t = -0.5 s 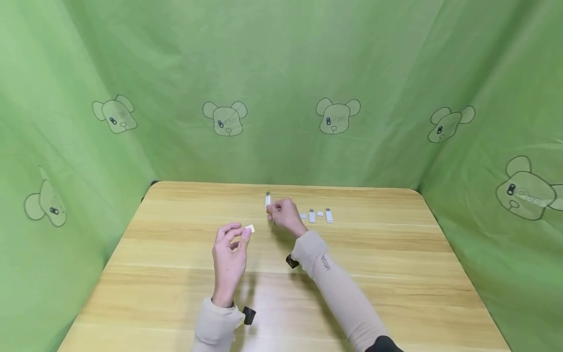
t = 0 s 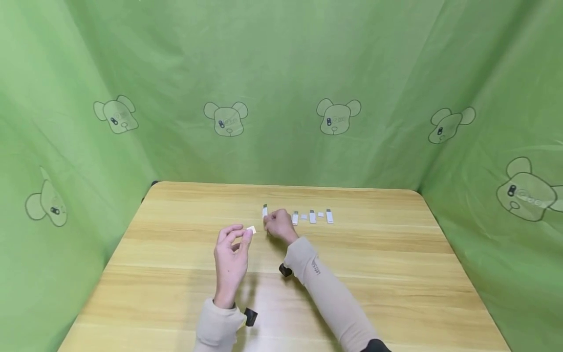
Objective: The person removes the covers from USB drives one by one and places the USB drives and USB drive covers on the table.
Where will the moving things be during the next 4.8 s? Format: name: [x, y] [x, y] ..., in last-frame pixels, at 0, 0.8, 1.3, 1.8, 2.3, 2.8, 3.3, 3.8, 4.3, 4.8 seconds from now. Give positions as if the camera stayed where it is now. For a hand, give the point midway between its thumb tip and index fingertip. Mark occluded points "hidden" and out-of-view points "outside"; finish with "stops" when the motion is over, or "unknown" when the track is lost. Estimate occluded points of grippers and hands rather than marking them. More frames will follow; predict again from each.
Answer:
small white USB drive cover: [252, 230] [253, 230] [254, 229] [254, 230] [252, 230] [252, 231] [250, 221] [251, 214] [253, 217] [256, 218]
left hand: [266, 231] [267, 231] [268, 231] [269, 232] [267, 231] [266, 231] [264, 222] [264, 215] [267, 216] [269, 217]
right hand: [278, 224] [278, 227] [278, 229] [275, 223] [272, 225] [274, 221] [287, 213] [295, 212] [302, 212] [306, 218]

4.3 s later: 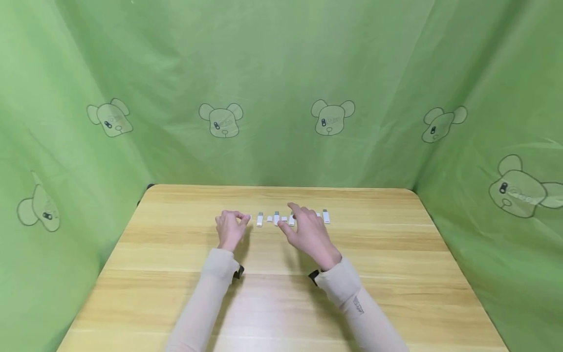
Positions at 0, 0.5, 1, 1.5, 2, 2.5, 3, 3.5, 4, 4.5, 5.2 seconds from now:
left hand: [263, 217] [265, 218] [264, 219] [263, 216] [263, 217] [264, 217] [254, 189] [286, 195] [300, 237] [313, 265] [296, 268]
right hand: [298, 212] [302, 218] [313, 222] [332, 219] [343, 218] [347, 218] [363, 202] [352, 204] [330, 241] [316, 261] [327, 259]

